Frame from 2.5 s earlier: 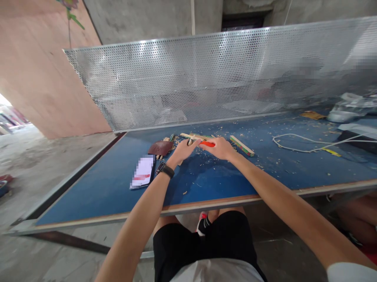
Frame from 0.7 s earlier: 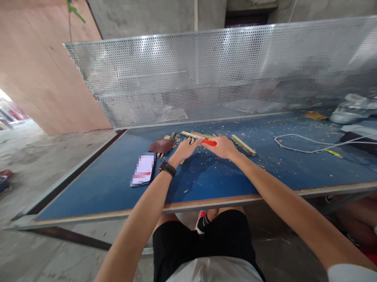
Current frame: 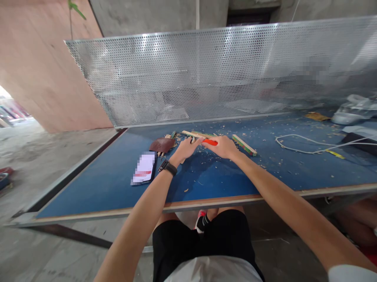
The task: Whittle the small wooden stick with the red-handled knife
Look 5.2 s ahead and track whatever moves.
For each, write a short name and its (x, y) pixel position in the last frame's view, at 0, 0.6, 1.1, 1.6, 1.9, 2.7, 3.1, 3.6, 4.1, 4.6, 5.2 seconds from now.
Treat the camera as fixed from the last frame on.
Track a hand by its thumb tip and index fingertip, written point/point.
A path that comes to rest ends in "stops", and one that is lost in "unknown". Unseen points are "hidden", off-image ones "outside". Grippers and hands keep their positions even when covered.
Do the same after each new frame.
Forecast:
right hand: (202, 144)/(206, 144) (202, 144)/(206, 143) (201, 141)/(207, 143) (203, 139)/(208, 142) (202, 142)/(207, 146) (202, 143)/(207, 145) (203, 141)/(208, 147) (205, 143)/(207, 150) (203, 143)/(210, 151) (203, 138)/(208, 143) (203, 140)/(208, 147)

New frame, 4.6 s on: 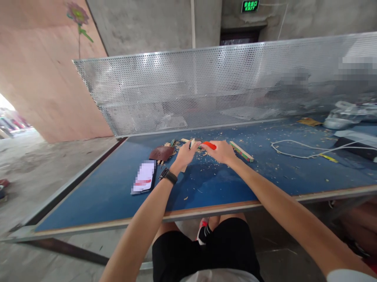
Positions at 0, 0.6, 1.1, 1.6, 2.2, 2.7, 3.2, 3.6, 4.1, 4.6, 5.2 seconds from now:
right hand: (202, 146)/(207, 151) (202, 148)/(207, 154) (201, 150)/(208, 158) (201, 150)/(205, 152) (201, 148)/(208, 155) (201, 149)/(208, 156) (201, 150)/(207, 156) (201, 151)/(209, 157) (201, 152)/(210, 158) (201, 150)/(206, 154) (201, 148)/(209, 155)

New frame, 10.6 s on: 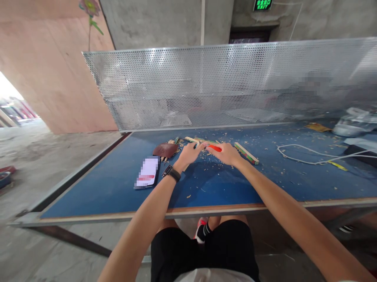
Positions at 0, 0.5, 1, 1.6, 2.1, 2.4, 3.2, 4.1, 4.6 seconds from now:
right hand: (206, 148)/(212, 156) (205, 147)/(211, 154) (207, 150)/(217, 157) (205, 150)/(211, 156) (205, 147)/(211, 152) (206, 149)/(214, 158) (207, 150)/(220, 159) (203, 148)/(208, 150) (212, 141)/(219, 151)

